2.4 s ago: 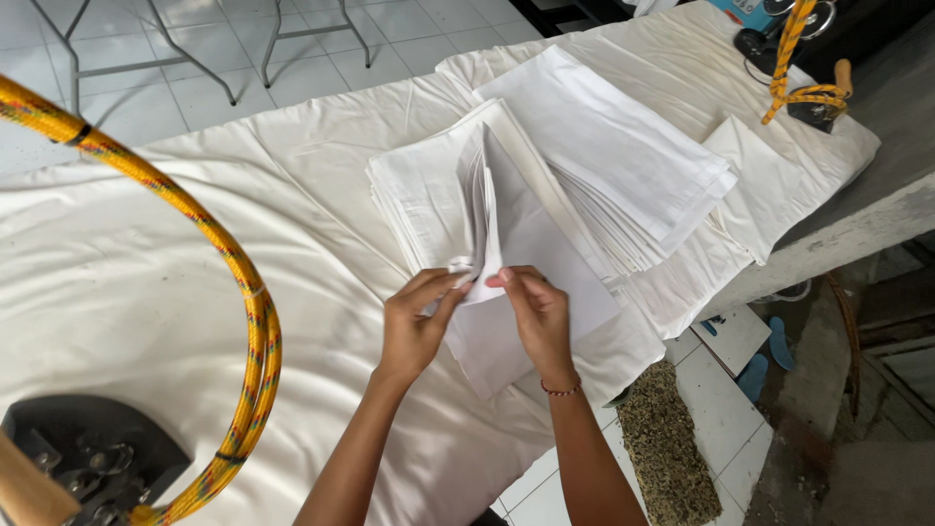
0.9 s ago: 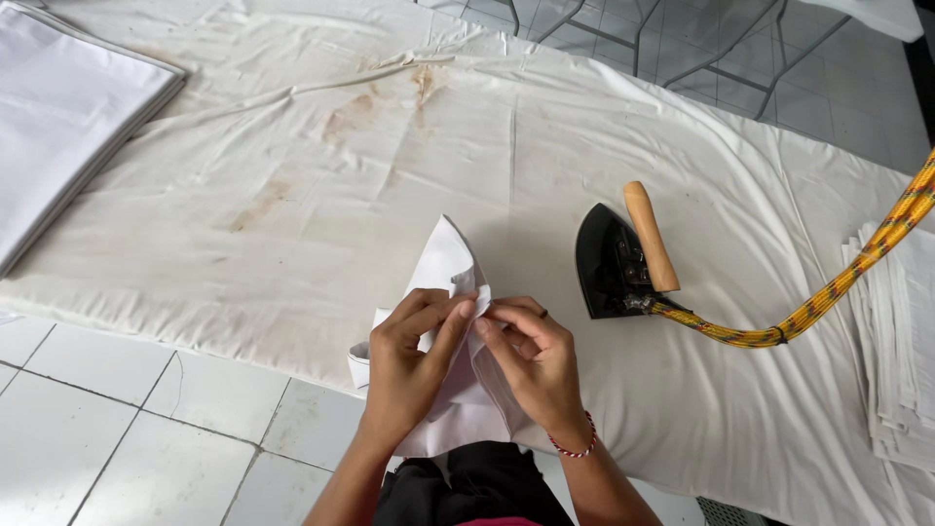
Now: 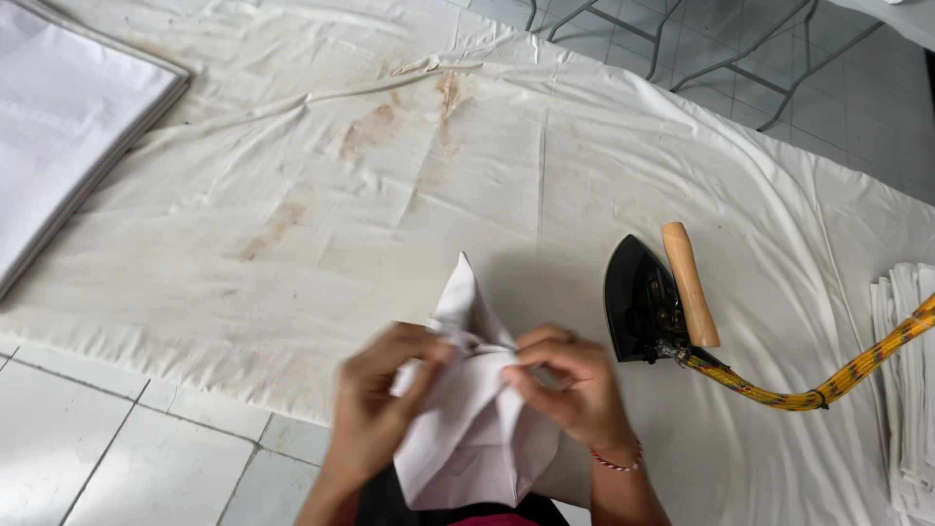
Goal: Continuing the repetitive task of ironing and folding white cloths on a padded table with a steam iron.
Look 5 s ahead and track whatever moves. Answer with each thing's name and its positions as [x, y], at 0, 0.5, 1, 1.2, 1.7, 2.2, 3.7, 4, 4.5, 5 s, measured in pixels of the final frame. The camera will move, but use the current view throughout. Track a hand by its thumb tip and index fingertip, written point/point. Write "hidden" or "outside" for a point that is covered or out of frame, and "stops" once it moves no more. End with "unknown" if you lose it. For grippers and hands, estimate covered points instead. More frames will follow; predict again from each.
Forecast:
white cloth: [470, 387] [360, 322] [365, 330] [401, 254] [393, 262] [392, 284] [393, 313] stops
left hand: [431, 362]/[443, 355] outside [137, 122]/[134, 121] [245, 89]/[242, 80] [181, 308]/[166, 308] [165, 349]/[129, 370] [270, 146]/[264, 154] [267, 144]/[263, 150] [266, 146]/[262, 152] [289, 165]/[255, 158]
right hand: [515, 380]/[519, 379] [697, 366]/[706, 362] [619, 254]/[628, 275] [595, 200]/[600, 202] [513, 408]/[533, 438] [531, 438]/[535, 463] [555, 242]/[559, 235] [559, 242]/[565, 238] [564, 239]/[572, 237] [551, 239]/[570, 252]

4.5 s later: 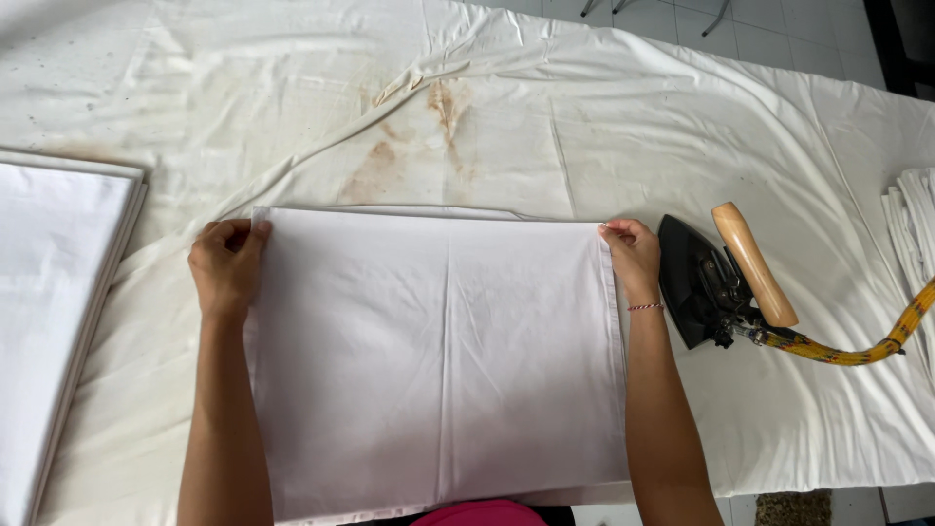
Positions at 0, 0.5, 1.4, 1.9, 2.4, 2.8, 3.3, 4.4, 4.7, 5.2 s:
white cloth: [444, 358] [444, 351] [448, 267] [448, 276] [454, 322] [452, 331] stops
black steam iron with wooden handle: [713, 282] [713, 282] [713, 282] [713, 282] [713, 282] [713, 282] [713, 282] [330, 237] [305, 218] [453, 238]
left hand: [263, 233]/[258, 238] [293, 244]/[252, 247] [251, 415]/[245, 420] [253, 431]/[247, 446] [256, 496]/[237, 481] [419, 421]/[400, 378] [459, 326]/[453, 287] [264, 485]/[260, 515] [264, 485]/[263, 512] [264, 480]/[258, 506]
right hand: [601, 238]/[607, 233] [589, 243]/[608, 249] [626, 400]/[628, 407] [627, 409]/[629, 420] [638, 448]/[650, 455] [462, 419]/[467, 380] [704, 278]/[753, 261] [292, 217]/[323, 201] [251, 196]/[289, 179] [426, 212]/[441, 191]

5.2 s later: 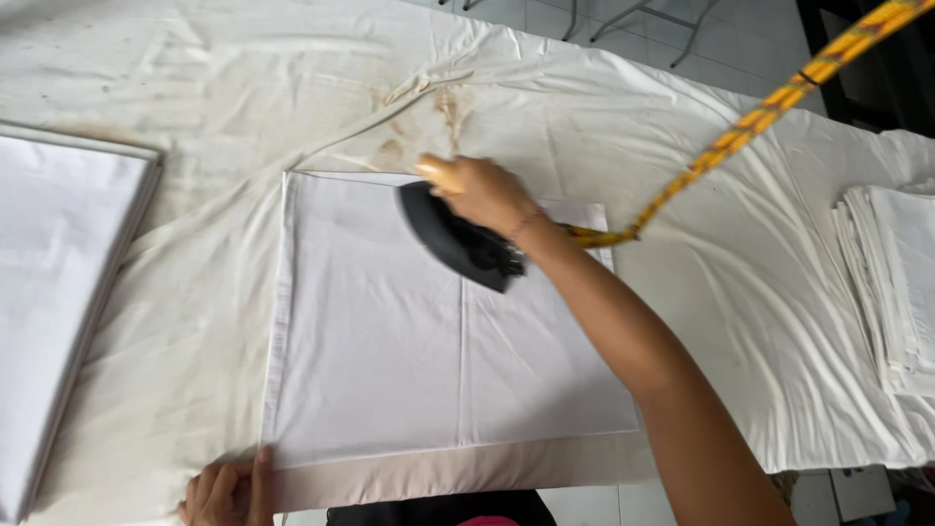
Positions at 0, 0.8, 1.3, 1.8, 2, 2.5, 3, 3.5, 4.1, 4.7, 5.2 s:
black steam iron with wooden handle: [460, 229] [488, 230] [309, 235] [527, 242] [608, 267] [450, 294] [332, 307] [615, 342] [407, 399] [372, 442] [659, 413]
left hand: [270, 463]/[263, 490] [270, 469]/[263, 492] [268, 471]/[267, 493] [267, 470]/[264, 492] [268, 468]/[263, 495] [254, 474]/[268, 493] [268, 472]/[267, 487] [252, 469]/[251, 498] [242, 488]/[260, 505] outside [248, 477]/[252, 477]
right hand: [438, 202]/[451, 184] [463, 197]/[485, 196] [272, 211]/[296, 193] [518, 208]/[523, 187] [620, 236]/[627, 246] [463, 274]/[461, 254] [327, 287]/[321, 286] [626, 325]/[635, 323] [397, 399]/[414, 387] [350, 458]/[351, 451] [659, 397]/[673, 394]

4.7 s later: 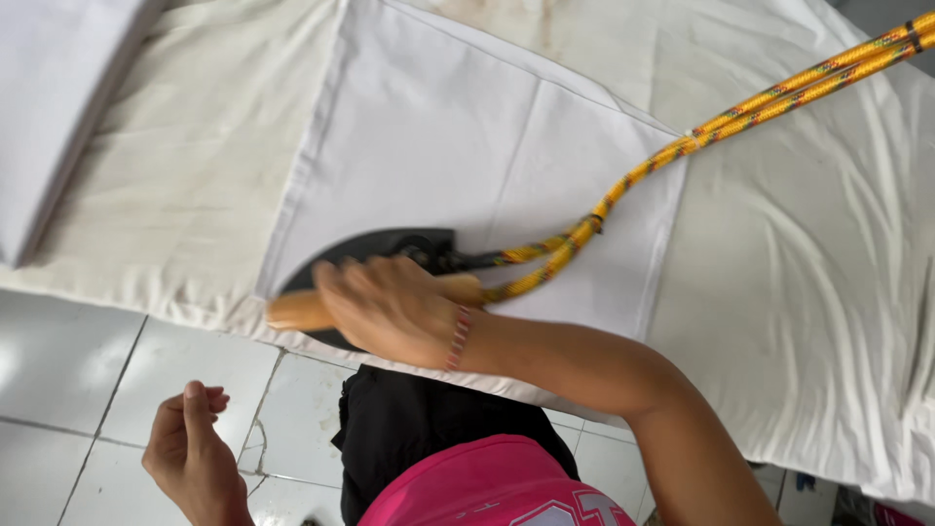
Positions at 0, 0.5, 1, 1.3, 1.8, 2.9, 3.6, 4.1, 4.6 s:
white cloth: [489, 197] [489, 197] [489, 197] [489, 197] [489, 197] [494, 218] [565, 108] [496, 251] [496, 244]
black steam iron with wooden handle: [373, 289] [676, 361] [502, 315] [294, 276] [549, 286] [802, 347] stops
left hand: [191, 392]/[222, 407] [243, 297]/[247, 299] [215, 317]/[220, 324] [197, 406]/[202, 411] [193, 333]/[192, 344] [361, 8]/[343, 4] [365, 100]/[360, 93] [276, 237]/[262, 243] [369, 25]/[357, 10]
right hand: [346, 306]/[348, 299] [676, 350]/[691, 351] [498, 323]/[505, 302] [256, 294]/[261, 285] [527, 293]/[515, 282] [681, 154]/[710, 166] [716, 247]/[723, 249] [664, 341]/[670, 346] [709, 182]/[736, 163]

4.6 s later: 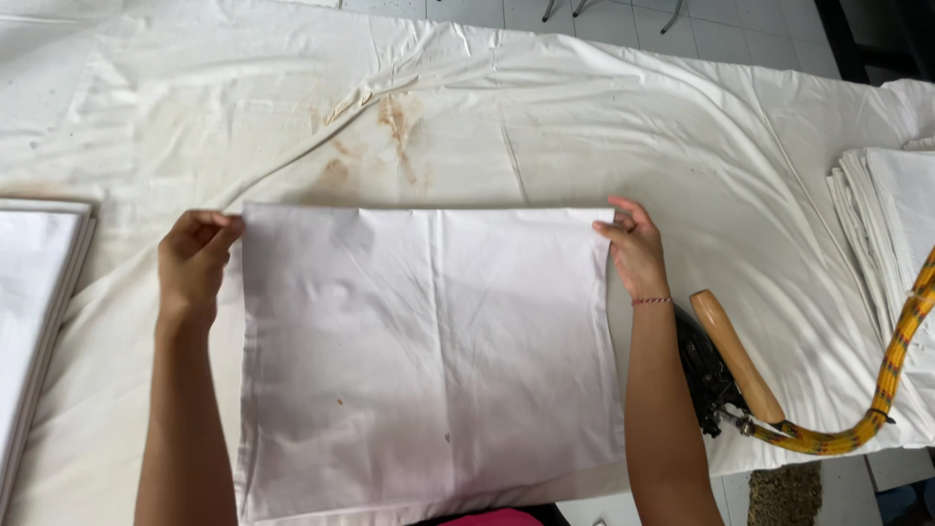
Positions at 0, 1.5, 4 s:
black steam iron with wooden handle: [716, 373] [716, 373] [598, 251]
left hand: [250, 232]/[237, 225] [275, 484]/[251, 525] unknown
right hand: [594, 231]/[610, 206] [629, 425]/[664, 442] [601, 223]/[605, 232]

